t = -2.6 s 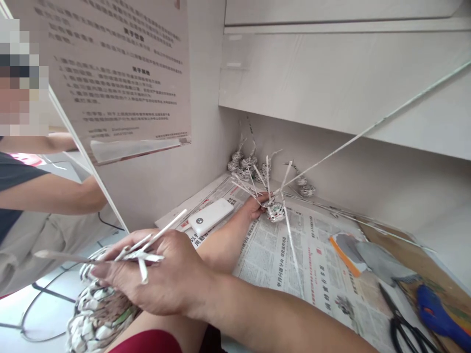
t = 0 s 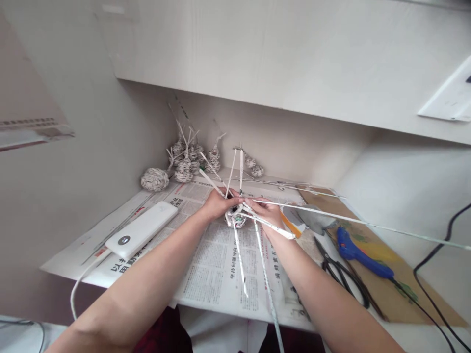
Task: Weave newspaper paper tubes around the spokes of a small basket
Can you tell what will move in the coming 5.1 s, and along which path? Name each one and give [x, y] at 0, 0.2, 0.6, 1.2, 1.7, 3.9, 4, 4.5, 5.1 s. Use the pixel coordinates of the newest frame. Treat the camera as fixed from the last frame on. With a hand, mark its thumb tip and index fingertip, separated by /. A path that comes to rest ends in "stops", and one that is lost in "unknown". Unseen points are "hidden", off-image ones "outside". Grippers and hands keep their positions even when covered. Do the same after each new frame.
left hand: [245, 201]/[240, 199] [246, 201]/[241, 200] [247, 202]/[243, 201] [248, 202]/[243, 201] [250, 205]/[245, 203] [246, 199]/[243, 200] [248, 200]/[244, 201] [240, 192]/[234, 193] [241, 192]/[236, 195]
right hand: [247, 199]/[247, 200] [248, 200]/[249, 202] [249, 200]/[250, 202] [250, 200]/[251, 201] [249, 201]/[250, 205] [248, 207]/[249, 206] [248, 207]/[248, 207] [258, 204]/[253, 199] [246, 203]/[245, 202]

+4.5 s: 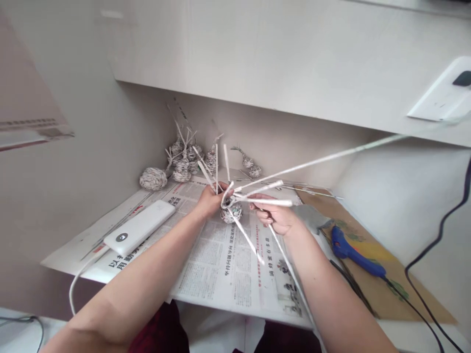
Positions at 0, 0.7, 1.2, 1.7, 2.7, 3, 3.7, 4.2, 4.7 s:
small woven newspaper basket with spokes: [231, 211] [236, 212] [242, 213] [245, 216] [240, 217] [242, 218] [239, 217] [239, 221] [238, 223]
left hand: [236, 191]/[230, 192] [237, 191]/[232, 194] [244, 208]/[244, 198] [241, 211]/[247, 203] [243, 201]/[241, 202] [244, 204]/[244, 204] [241, 200]/[240, 201] [243, 204]/[237, 203] [241, 205]/[238, 206]
right hand: [253, 203]/[249, 198] [241, 202]/[241, 201] [246, 200]/[251, 208] [247, 201]/[252, 208] [245, 202]/[246, 202] [245, 201]/[245, 202] [252, 203]/[245, 201] [251, 206]/[246, 204] [247, 204]/[246, 205]

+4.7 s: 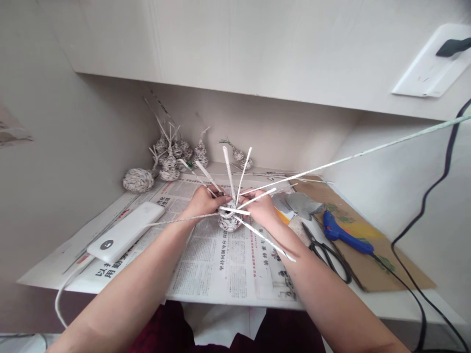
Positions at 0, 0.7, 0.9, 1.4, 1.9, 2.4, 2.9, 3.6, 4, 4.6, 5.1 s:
small woven newspaper basket with spokes: [230, 218] [227, 211] [227, 208] [230, 207] [231, 214] [226, 213] [228, 213] [232, 217] [239, 238] [232, 236] [225, 239]
left hand: [232, 199]/[228, 200] [229, 193]/[225, 193] [228, 190]/[223, 191] [229, 190]/[225, 191] [233, 196]/[232, 195] [231, 194]/[228, 194] [233, 196]/[230, 195] [238, 197]/[235, 195] [245, 215]/[243, 211] [225, 216]/[232, 212] [218, 219]/[221, 213]

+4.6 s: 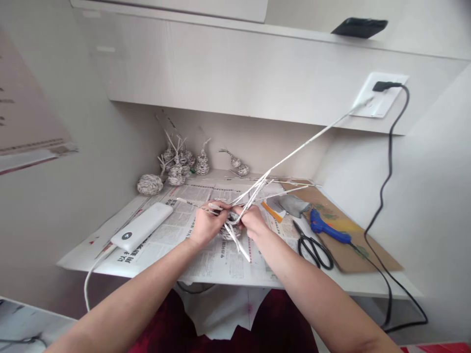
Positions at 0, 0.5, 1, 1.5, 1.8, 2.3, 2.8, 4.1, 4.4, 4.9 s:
small woven newspaper basket with spokes: [231, 227] [225, 230] [223, 229] [225, 222] [229, 218] [237, 213] [235, 216] [235, 209] stops
left hand: [225, 211]/[230, 208] [219, 213]/[222, 209] [219, 211]/[219, 206] [224, 203]/[220, 202] [229, 199]/[224, 194] [233, 200]/[235, 197] [235, 198]/[233, 200] stops
right hand: [229, 207]/[234, 212] [222, 207]/[227, 213] [222, 207]/[226, 212] [224, 204]/[225, 205] [227, 200]/[229, 201] [235, 199]/[236, 200] [234, 202]/[234, 202] [235, 198]/[241, 197] [235, 197]/[240, 199] [248, 187]/[247, 188]

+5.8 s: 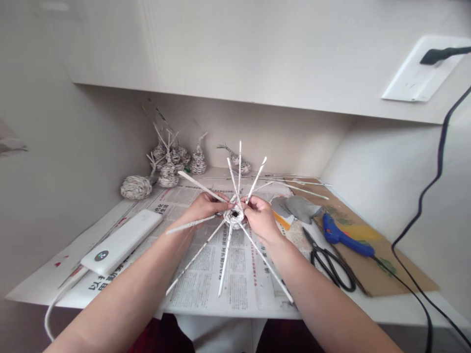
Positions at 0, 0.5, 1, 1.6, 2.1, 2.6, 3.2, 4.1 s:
small woven newspaper basket with spokes: [235, 217] [234, 219] [232, 223] [232, 225] stops
left hand: [234, 206]/[231, 204] [235, 209]/[233, 206] [234, 209]/[232, 208] [236, 208]/[235, 205] [238, 205]/[232, 204] [239, 204]/[240, 193] [235, 210]/[232, 207] [231, 211]/[237, 210]
right hand: [237, 202]/[238, 203] [235, 204]/[239, 203] [233, 206]/[238, 207] [232, 206]/[236, 209] [232, 209]/[235, 212] [232, 211]/[235, 213] [234, 208]/[235, 212] [237, 210]/[237, 211]

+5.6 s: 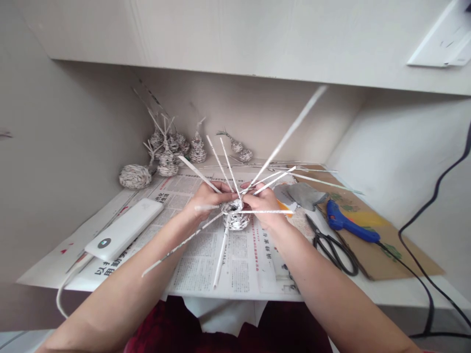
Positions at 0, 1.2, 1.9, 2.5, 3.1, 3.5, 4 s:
small woven newspaper basket with spokes: [235, 216] [234, 205] [235, 209] [240, 212] [240, 212] [235, 205] [237, 208]
left hand: [240, 196]/[233, 195] [232, 190]/[228, 190] [237, 193]/[234, 193] [243, 197]/[240, 196] [241, 197]/[239, 195] [235, 191]/[231, 190] [239, 193]/[236, 191]
right hand: [240, 196]/[243, 188] [236, 190]/[236, 189] [239, 190]/[240, 196] [256, 175]/[257, 178] [278, 162]/[274, 165] [238, 190]/[239, 191] [239, 189]/[243, 186]

